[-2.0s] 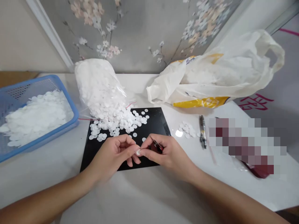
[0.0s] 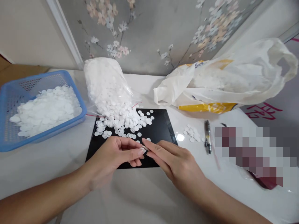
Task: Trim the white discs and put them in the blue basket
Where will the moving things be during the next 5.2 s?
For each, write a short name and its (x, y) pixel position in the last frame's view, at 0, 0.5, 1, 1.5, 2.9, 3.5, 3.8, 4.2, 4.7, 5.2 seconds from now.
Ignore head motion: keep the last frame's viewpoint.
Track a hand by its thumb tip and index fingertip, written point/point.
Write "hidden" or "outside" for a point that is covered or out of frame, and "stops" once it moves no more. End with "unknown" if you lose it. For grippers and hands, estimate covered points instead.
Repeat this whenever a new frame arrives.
red-handled thread snips: (147, 149) (172, 135) (190, 125) hidden (145, 130) (141, 135) (142, 134) (148, 130) (141, 131) (146, 137)
small white disc: (143, 150) (136, 143) hidden hidden hidden hidden hidden hidden hidden hidden
handful of white discs: hidden hidden hidden hidden (111, 130) (113, 136) (114, 140) (116, 144) (107, 131) hidden
left hand: (146, 152)/(146, 153) (139, 142)/(139, 142) (121, 124)/(122, 119) (136, 142)/(138, 145) (114, 124)/(113, 126) (125, 145)/(128, 145) (126, 143)/(127, 145) (124, 118)/(132, 133) (112, 115)/(111, 127) (125, 130)/(128, 130)
right hand: (152, 153)/(142, 140) (178, 130)/(167, 118) (182, 124)/(182, 132) (151, 139)/(148, 145) (141, 132)/(144, 135) (136, 138)/(133, 136) (136, 138)/(135, 137) (132, 135)/(135, 137) (131, 130)/(126, 135) (130, 140)/(135, 143)

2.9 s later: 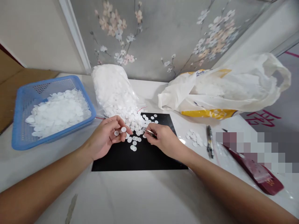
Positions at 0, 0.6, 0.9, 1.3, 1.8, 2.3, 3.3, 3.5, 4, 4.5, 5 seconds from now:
red-handled thread snips: (150, 133) (147, 138) (147, 137) (154, 132) (149, 133) (153, 139) (153, 146) (152, 149) (152, 151) stops
handful of white discs: (120, 131) (122, 138) (123, 141) (125, 145) (116, 133) hidden hidden hidden hidden hidden hidden
left hand: (123, 126)/(122, 128) (132, 147)/(134, 147) (133, 145)/(134, 147) (133, 121)/(139, 135) (121, 117)/(120, 128) (133, 132)/(135, 132) (150, 145)/(149, 145) (150, 147)/(149, 149) (153, 151)/(151, 153) (152, 153)/(151, 154) (152, 152)/(151, 156)
right hand: (147, 134)/(150, 138) (141, 140)/(139, 138) (141, 140)/(141, 140) (140, 137)/(143, 139) (138, 133)/(134, 136) (138, 142)/(142, 145) (159, 149)/(149, 135) (158, 153)/(149, 140) (158, 154)/(148, 142) (158, 155)/(148, 144) (158, 155)/(148, 145)

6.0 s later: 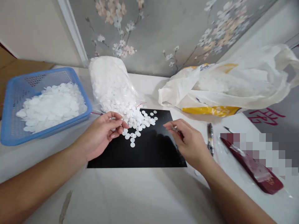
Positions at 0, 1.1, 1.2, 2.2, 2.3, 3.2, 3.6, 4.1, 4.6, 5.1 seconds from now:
red-handled thread snips: (177, 130) (154, 129) (156, 129) (148, 142) (144, 147) (146, 134) (167, 138) (149, 144) (152, 143) (144, 150)
handful of white discs: hidden hidden hidden (113, 129) (111, 131) hidden hidden hidden hidden (121, 156)
left hand: (125, 122)/(121, 121) (139, 135)/(134, 142) (139, 136)/(134, 141) (121, 123)/(119, 124) (121, 119)/(117, 126) (127, 135)/(128, 135) (133, 142)/(132, 143) (131, 133)/(128, 136) (138, 150)/(135, 150) (126, 137)/(125, 151)
right hand: (169, 129)/(167, 132) (141, 138)/(144, 135) (142, 137)/(146, 134) (135, 146)/(144, 149) (133, 154)/(141, 151) (140, 137)/(140, 138) (153, 137)/(151, 140) (143, 146)/(143, 145) (147, 148)/(146, 148) (129, 149)/(132, 152)

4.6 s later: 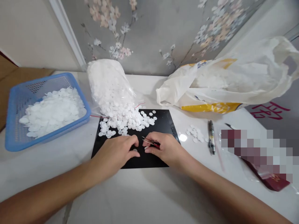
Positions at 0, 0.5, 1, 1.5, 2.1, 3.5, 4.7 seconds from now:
red-handled thread snips: (152, 143) (145, 151) (142, 139) (135, 137) (130, 139) (148, 144) (139, 148)
left hand: (137, 150)/(135, 151) (125, 138)/(125, 152) (117, 138)/(119, 136) (119, 144)/(117, 149) (116, 134)/(116, 136) (118, 153)/(118, 152) (124, 131)/(125, 140)
right hand: (147, 148)/(146, 148) (128, 151)/(131, 154) (136, 143)/(136, 144) (130, 142)/(131, 140) (130, 137)/(128, 140) (145, 144)/(144, 148) (137, 148)/(135, 154)

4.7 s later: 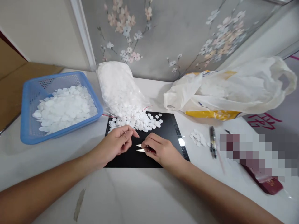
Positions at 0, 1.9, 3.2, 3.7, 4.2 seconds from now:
red-handled thread snips: (145, 149) (170, 164) (161, 149) stops
left hand: (136, 130)/(137, 139) (139, 135)/(138, 139) unknown
right hand: (146, 147)/(144, 153) (166, 165)/(158, 174) unknown

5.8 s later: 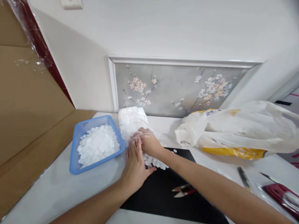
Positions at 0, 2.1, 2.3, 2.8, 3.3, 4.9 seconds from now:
left hand: (150, 165)/(140, 138) outside outside outside unknown
right hand: (134, 140)/(133, 140) (186, 165)/(180, 165) (197, 177)/(189, 177) (212, 175)/(205, 171) (221, 174)/(213, 171) (217, 175)/(211, 171)

